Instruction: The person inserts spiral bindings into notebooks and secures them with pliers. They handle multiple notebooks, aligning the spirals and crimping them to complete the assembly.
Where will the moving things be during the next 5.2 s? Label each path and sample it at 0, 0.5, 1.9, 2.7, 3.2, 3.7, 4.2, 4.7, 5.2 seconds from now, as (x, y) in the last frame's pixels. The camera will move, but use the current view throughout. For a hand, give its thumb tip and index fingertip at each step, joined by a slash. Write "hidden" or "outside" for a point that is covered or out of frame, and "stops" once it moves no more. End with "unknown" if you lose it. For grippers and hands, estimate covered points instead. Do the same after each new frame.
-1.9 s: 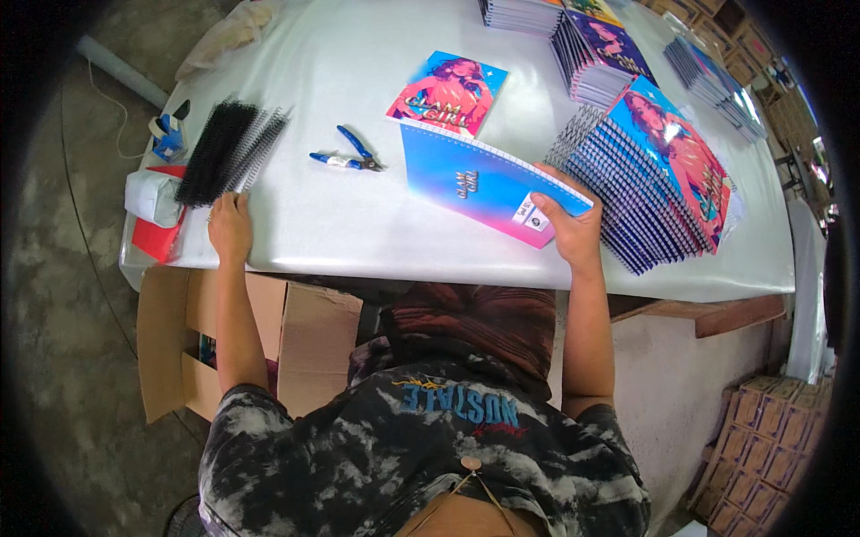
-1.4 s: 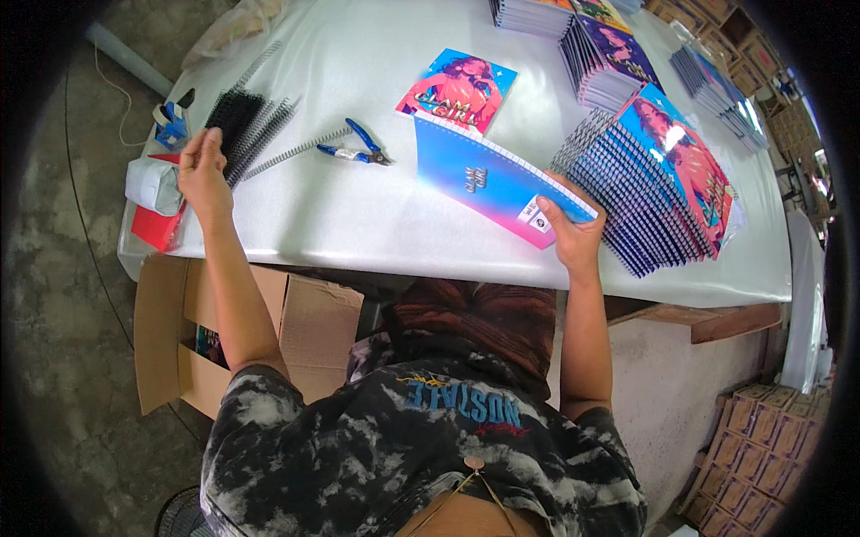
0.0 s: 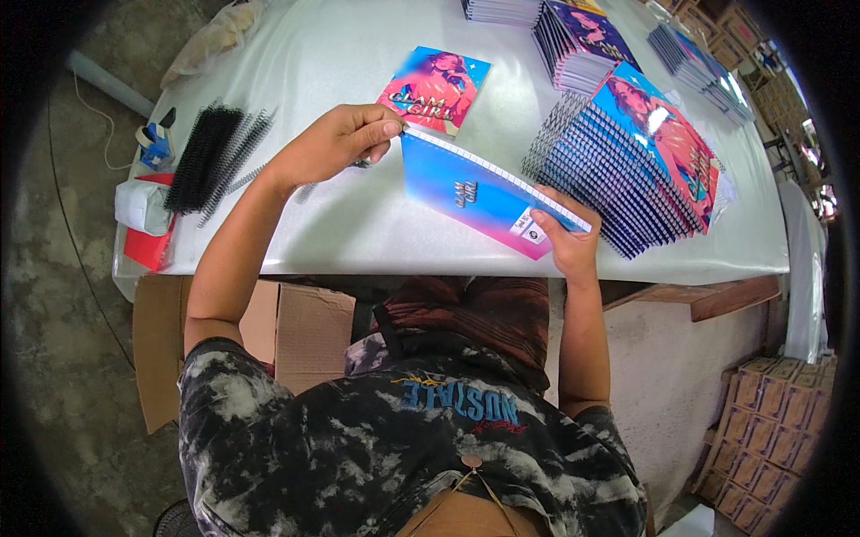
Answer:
pink and blue Glam Girl notebook: (486, 192) (486, 194) (475, 205) (479, 218) (460, 226) (469, 238) (470, 216) (482, 211) (483, 212)
black spiral coil: (365, 160) (405, 125) (297, 108) (346, 112) (323, 138) (388, 182) (390, 160) (421, 148) (385, 122)
left hand: (397, 138)/(403, 137) (396, 122)/(409, 106) (401, 143)/(418, 115) (420, 263)/(437, 196) (423, 245)/(380, 142) (423, 248)/(394, 157) (456, 292)/(451, 205) (481, 310)/(503, 211) (520, 219)/(478, 93)
right hand: (533, 212)/(533, 187) (530, 218)/(528, 196) (520, 232)/(512, 202) (519, 234)/(517, 209) (488, 250)/(491, 219) (499, 259)/(498, 232) (522, 243)/(512, 221) (512, 238)/(510, 210) (503, 228)/(501, 193)

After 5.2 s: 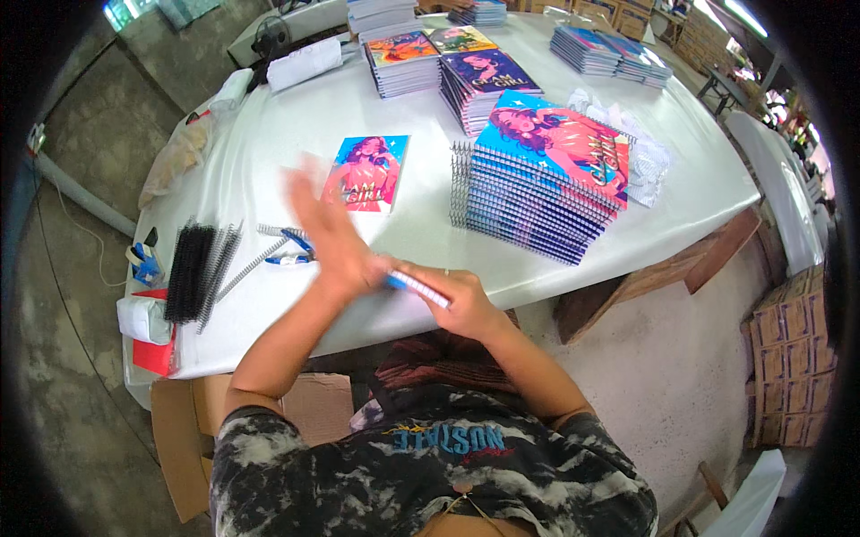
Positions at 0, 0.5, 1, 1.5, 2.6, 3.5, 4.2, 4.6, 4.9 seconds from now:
pink and blue Glam Girl notebook: (398, 278) (387, 286) (354, 268) (352, 284) (386, 276) (385, 283) (384, 278) (400, 221) (384, 307)
black spiral coil: (298, 235) (334, 256) (340, 252) (350, 285) (310, 231) (328, 230) (373, 261) (388, 191) (349, 232)
left hand: (421, 274)/(357, 191) (423, 329)/(374, 277) (438, 362)/(414, 289) (393, 180)/(372, 193) (413, 192)/(400, 179) (428, 195)/(409, 184) (426, 308)/(364, 222) (311, 281)/(310, 250) (333, 244)/(340, 239)
right hand: (420, 285)/(406, 258) (409, 303)/(390, 269) (408, 290)/(391, 260) (380, 297)/(383, 277) (408, 267)/(395, 247) (404, 264)/(393, 252) (402, 290)/(380, 257) (343, 334)/(310, 237) (358, 243)/(360, 238)

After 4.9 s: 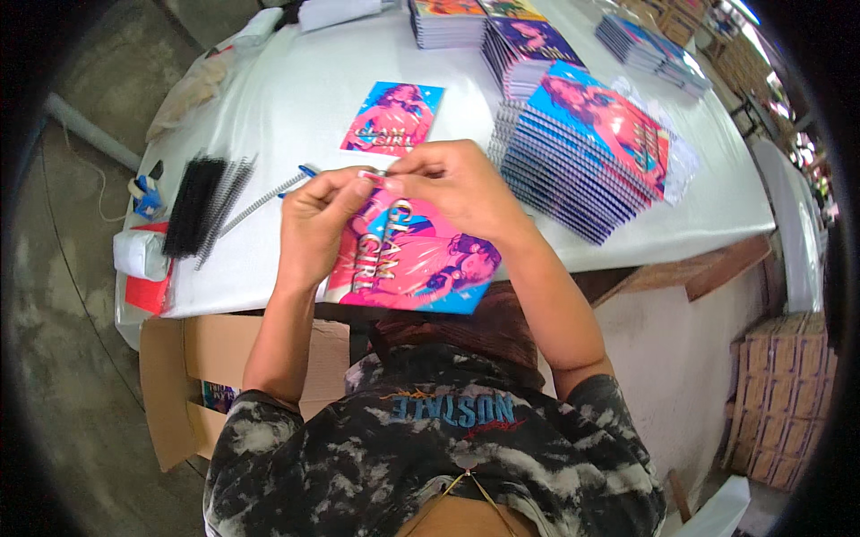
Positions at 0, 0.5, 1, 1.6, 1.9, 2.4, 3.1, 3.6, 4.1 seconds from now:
pink and blue Glam Girl notebook: (407, 255) (438, 233) (616, 121) (597, 116) stops
pink and blue Glam Girl notebook: (394, 117) (394, 117) (394, 117) (394, 117) (397, 129) (420, 220) (430, 194) (439, 184) (442, 191)
black spiral coil: (382, 173) (458, 177) (635, 97) (625, 92) (625, 92) hidden hidden hidden hidden
black spiral coil: (262, 201) (262, 201) (262, 201) (262, 201) (262, 201) (262, 201) (250, 181) (324, 161) (315, 184)
left hand: (362, 183)/(369, 179) (417, 169)/(415, 156) (564, 76)/(546, 64) (478, 62)/(474, 74) (400, 107)/(396, 89) (350, 231)/(347, 181) (215, 222)/(212, 214) (341, 152)/(345, 169) (345, 139)/(346, 154)
right hand: (390, 185)/(392, 181) (438, 185)/(454, 161) (680, 181)/(680, 162) (667, 203)/(676, 210) (477, 257)/(486, 218) (480, 238)/(473, 222) (483, 207)/(479, 181) (490, 199)/(488, 172) (491, 206)/(486, 181)

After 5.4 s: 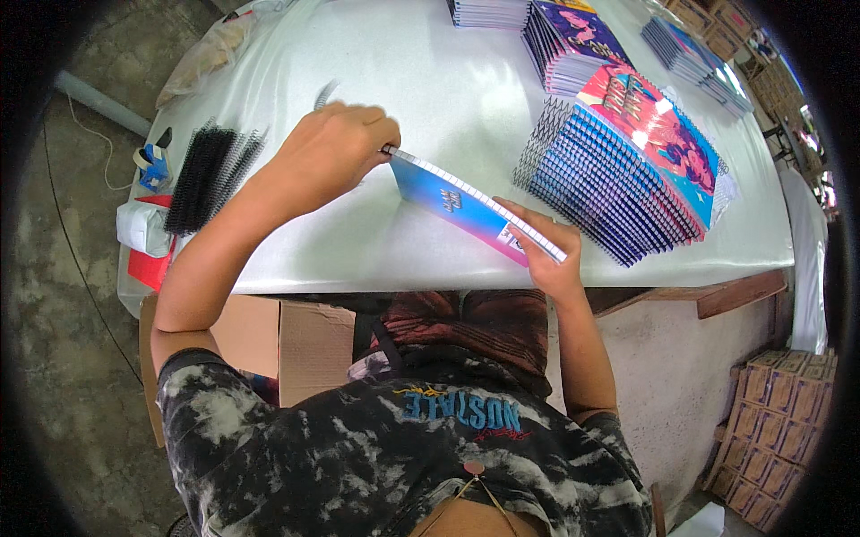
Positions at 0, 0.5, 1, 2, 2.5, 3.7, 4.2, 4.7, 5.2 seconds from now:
pink and blue Glam Girl notebook: (468, 211) (471, 225) (452, 243) (459, 242) (457, 238) (438, 203) (413, 192) (361, 324) (398, 253)
black spiral coil: (329, 93) (365, 128) (363, 180) (357, 179) (348, 169) (428, 180) (412, 159) (384, 251) (432, 181)
left hand: (376, 158)/(390, 136) (411, 239)/(402, 157) (409, 221)/(346, 136) (411, 265)/(366, 170) (431, 296)/(394, 201) (477, 300)/(459, 203) (449, 295)/(389, 205) (352, 221)/(367, 205) (397, 182)/(412, 174)
right hand: (511, 229)/(503, 204) (513, 244)/(505, 216) (489, 271)/(489, 242) (482, 269)/(483, 241) (471, 270)/(467, 242) (468, 252)/(465, 215) (395, 281)/(412, 196) (380, 214)/(390, 214) (423, 190)/(422, 190)

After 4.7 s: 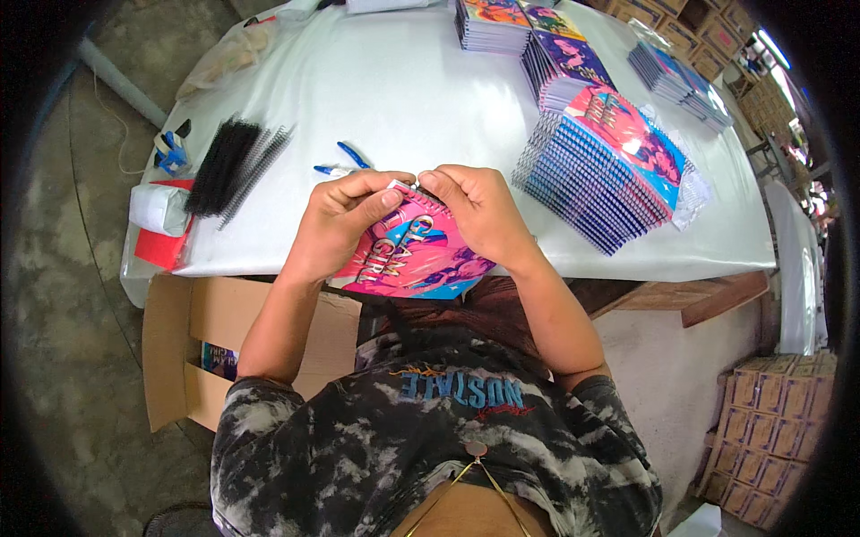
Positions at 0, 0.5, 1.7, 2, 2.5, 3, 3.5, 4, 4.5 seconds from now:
pink and blue Glam Girl notebook: (414, 244) (442, 183) (661, 122) (666, 130) (647, 142) (593, 132) (575, 124) stops
black spiral coil: (433, 196) (463, 157) (636, 144) (634, 151) (612, 167) (538, 159) (541, 153) (541, 153) hidden
stack of spiral-bound notebooks: (601, 170) (601, 170) (601, 170) (612, 166) (607, 172) (558, 152) stops
blue-handled pliers: (348, 162) (348, 162) (348, 162) (348, 162) (348, 162) (348, 162) (348, 162) (377, 173) (454, 219)
left hand: (395, 189)/(405, 179) (427, 167)/(437, 163) (580, 108)/(564, 106) (548, 93)/(546, 106) (561, 99)/(579, 132) (493, 87)/(518, 113) (337, 159)/(349, 135) (376, 189)/(364, 178) (443, 205)/(475, 211)
right hand: (417, 186)/(421, 190) (447, 173)/(445, 176) (670, 205)/(688, 210) (673, 216)/(679, 214) (658, 198)/(636, 184) (618, 195)/(586, 176) (665, 207)/(678, 186) (633, 207)/(641, 191) (440, 156)/(442, 146)

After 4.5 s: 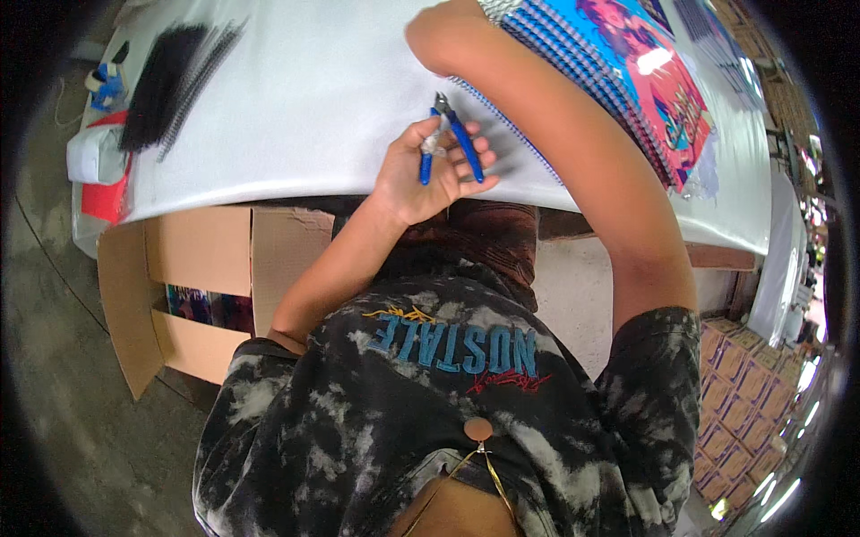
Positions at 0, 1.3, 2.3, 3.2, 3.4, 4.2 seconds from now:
blue-handled pliers: (446, 134) (453, 129) (457, 128) (464, 114) (463, 120) (469, 111)
left hand: (432, 115)/(474, 126) (443, 104)/(483, 126) (456, 111)/(488, 124) (460, 90)/(490, 121) (462, 91)/(492, 124) (461, 82)/(496, 118)
right hand: (431, 51)/(435, 39) (447, 66)/(446, 66) (467, 66)/(462, 60) (465, 60)/(465, 52) (464, 55)/(468, 52) (481, 45)/(481, 42)

